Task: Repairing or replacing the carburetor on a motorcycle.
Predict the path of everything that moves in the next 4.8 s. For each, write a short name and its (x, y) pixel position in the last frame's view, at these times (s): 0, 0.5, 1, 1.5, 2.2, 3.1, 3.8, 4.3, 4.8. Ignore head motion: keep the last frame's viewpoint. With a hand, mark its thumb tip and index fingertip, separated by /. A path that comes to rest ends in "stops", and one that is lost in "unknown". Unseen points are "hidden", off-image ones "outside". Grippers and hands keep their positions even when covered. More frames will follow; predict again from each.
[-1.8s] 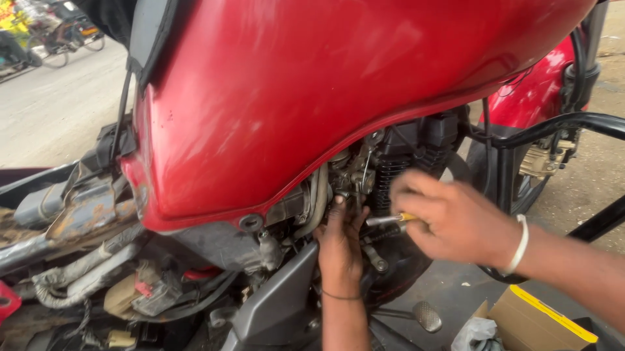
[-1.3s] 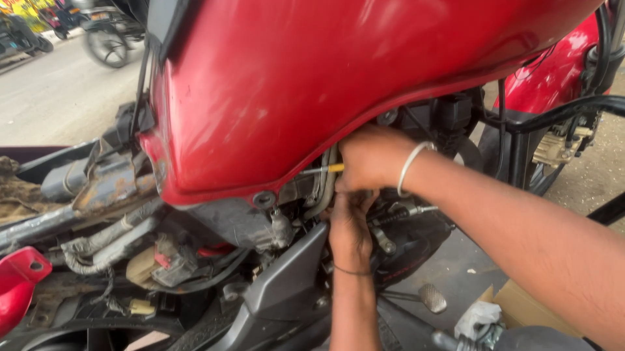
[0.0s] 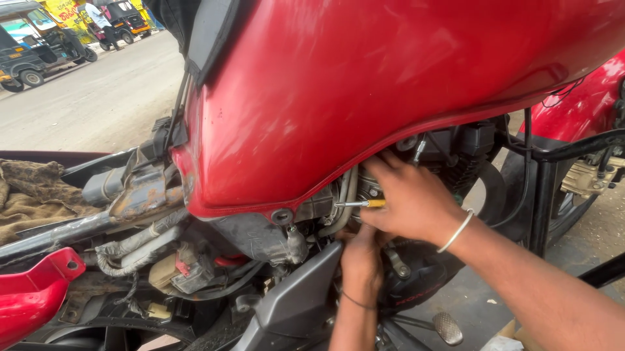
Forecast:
screwdriver with green handle and yellow shaft: (378, 203) (379, 201) (386, 196) (390, 200) (390, 204) (393, 196) (389, 194) (384, 195) (392, 223)
left hand: (373, 212)/(371, 208) (371, 209)/(358, 201) (378, 212)/(358, 201) (379, 208)/(365, 199) (378, 208)/(362, 189) (365, 206)/(370, 196) (368, 207)/(353, 195) (368, 212)/(355, 197) (355, 220)/(359, 206)
right hand: (367, 211)/(362, 154) (369, 211)/(362, 155) (374, 208)/(360, 151) (378, 208)/(372, 153) (376, 210)/(371, 158) (377, 205)/(383, 149) (380, 206)/(383, 146) (378, 208)/(376, 148) (371, 217)/(385, 164)

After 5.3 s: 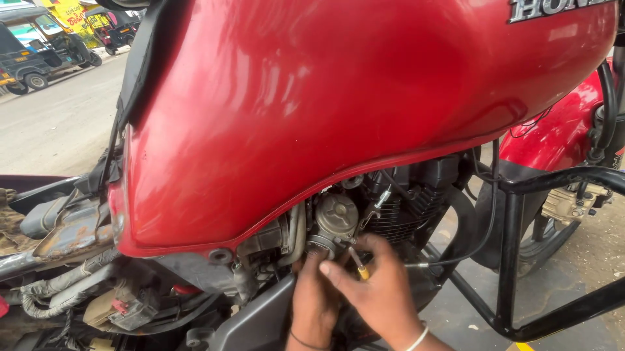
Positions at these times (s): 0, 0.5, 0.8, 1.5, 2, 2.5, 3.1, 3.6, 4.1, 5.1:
screwdriver with green handle and yellow shaft: (364, 273) (389, 301) (333, 251) (352, 236) (354, 254) (359, 249) (357, 257) (362, 243) (367, 272) (357, 253)
silver metal carburetor: (334, 226) (330, 232) (321, 240) (341, 241) (337, 242) (345, 237) (343, 246) (344, 238) (348, 256) (345, 252)
left hand: (321, 251)/(328, 250) (311, 262)/(328, 253) (310, 268)/(333, 259) (336, 257)/(327, 244) (335, 262)/(326, 240) (334, 255)/(324, 238) (336, 262)/(335, 244) (338, 262)/(327, 244) (341, 280)/(328, 245) (327, 266)/(336, 249)
right hand: (328, 270)/(355, 244) (333, 286)/(388, 232) (321, 295)/(335, 216) (345, 276)/(338, 203) (340, 281)/(337, 205) (341, 274)/(341, 203) (343, 278)/(341, 207) (347, 276)/(340, 203) (346, 285)/(356, 218) (343, 286)/(354, 209)

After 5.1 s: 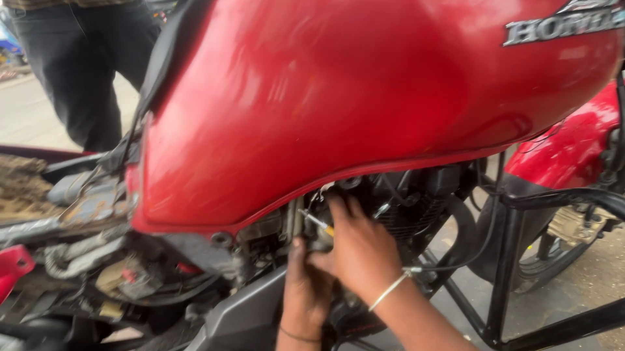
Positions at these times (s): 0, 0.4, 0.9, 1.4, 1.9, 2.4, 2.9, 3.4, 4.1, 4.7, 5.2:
screwdriver with green handle and yellow shaft: (330, 231) (322, 237) (327, 244) (314, 259) (329, 248) (351, 263) (365, 279) (352, 274) (368, 286) (382, 283) (367, 283)
silver metal carburetor: (320, 230) (320, 233) (316, 234) (314, 248) (316, 264) (327, 267) (338, 277) (327, 281) (339, 280) (353, 278) (339, 267)
left hand: (302, 240)/(315, 227) (312, 241)/(319, 230) (313, 247)/(315, 230) (304, 254)/(317, 235) (291, 266)/(320, 265) (312, 283)/(307, 246) (264, 302)/(256, 280) (111, 178)/(109, 174) (250, 286)/(247, 276) (321, 255)/(318, 237) (315, 235)/(328, 240)
right hand: (313, 259)/(333, 190) (322, 262)/(323, 207) (320, 265)/(319, 202) (313, 271)/(318, 221) (317, 287)/(330, 220) (321, 292)/(339, 225) (332, 298)/(349, 232) (322, 296)/(338, 229) (341, 300)/(352, 232) (352, 301)/(355, 236) (348, 290)/(344, 233)

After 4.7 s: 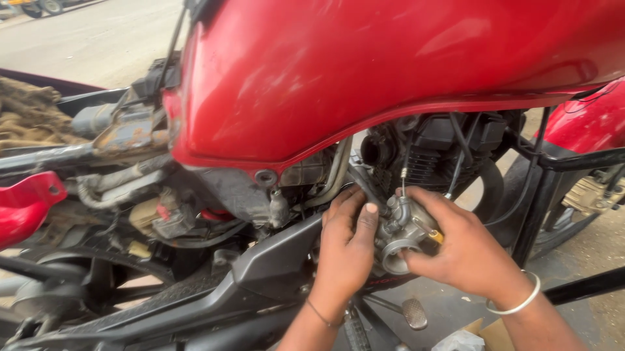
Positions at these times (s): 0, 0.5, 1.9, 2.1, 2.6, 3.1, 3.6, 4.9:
screwdriver with green handle and yellow shaft: (437, 237) (417, 237) (440, 247) (436, 246) (430, 246) (428, 245) (435, 250) (476, 258)
silver metal carburetor: (404, 232) (386, 222) (397, 234) (396, 230) (392, 231) (392, 230) (395, 236) (389, 230)
left hand: (371, 207)/(365, 189) (359, 188)/(372, 195) (355, 194)/(370, 197) (355, 196)/(367, 194) (352, 190)/(364, 189) (352, 187)/(359, 185) (355, 193)/(359, 190) (346, 200)/(351, 201)
right hand: (403, 255)/(406, 189) (392, 246)/(393, 186) (413, 262)/(412, 206) (402, 260)/(408, 205) (404, 257)/(404, 205) (404, 258)/(398, 202) (412, 263)/(406, 207) (422, 267)/(443, 208)

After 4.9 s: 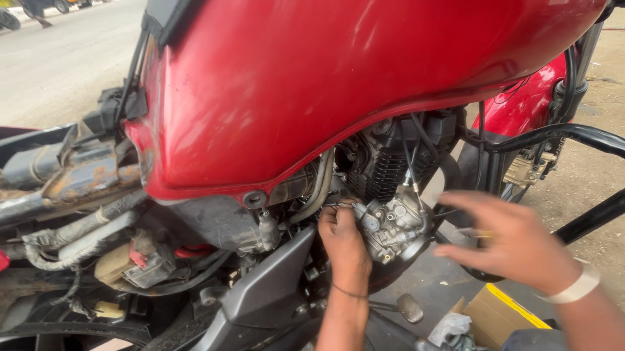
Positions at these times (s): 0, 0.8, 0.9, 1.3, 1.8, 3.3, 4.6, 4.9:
screwdriver with green handle and yellow shaft: (486, 234) (422, 154) (423, 154) (412, 169) (485, 212) outside hidden outside
silver metal carburetor: (394, 225) (387, 231) (389, 232) (389, 243) (409, 236) outside stops
left hand: (345, 204)/(350, 204) (347, 203)/(351, 205) (348, 204)/(351, 206) (352, 202)/(355, 205) (357, 204)/(367, 208) outside outside outside
right hand: (438, 254)/(445, 194) (405, 204)/(393, 199) (405, 205)/(391, 199) (400, 222)/(397, 212) (446, 223)/(450, 211) outside outside outside

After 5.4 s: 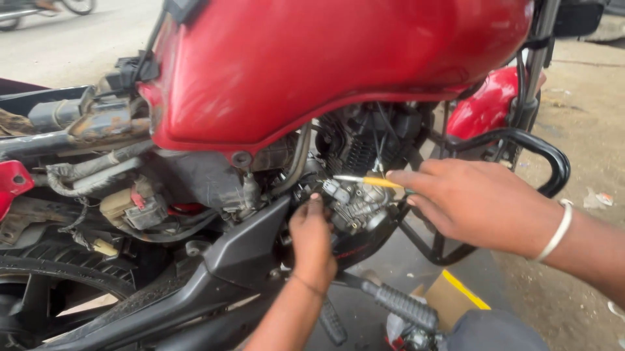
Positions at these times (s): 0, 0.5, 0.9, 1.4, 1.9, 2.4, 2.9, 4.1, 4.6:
screwdriver with green handle and yellow shaft: (389, 183) (358, 181) (341, 170) (353, 180) (352, 181) (357, 196) (376, 165) (357, 175) (377, 174)
silver metal carburetor: (359, 204) (349, 200) (348, 196) (349, 192) (349, 190) (353, 190) (365, 188) (355, 193) (360, 192)
left hand: (315, 194)/(329, 198) (321, 185)/(331, 186) (324, 181)/(330, 180) (323, 177)/(329, 177) (322, 176)/(330, 173) (333, 175)/(339, 175) (336, 174)/(341, 178) (329, 173)/(334, 176) (323, 170)/(331, 166)
right hand: (419, 207)/(395, 178) (401, 188)/(373, 174) (384, 180)/(385, 171) (400, 207)/(378, 179) (395, 207)/(375, 179) (397, 191)/(395, 187) (428, 168)/(397, 158) (410, 186)/(418, 174) (380, 204)/(385, 171)

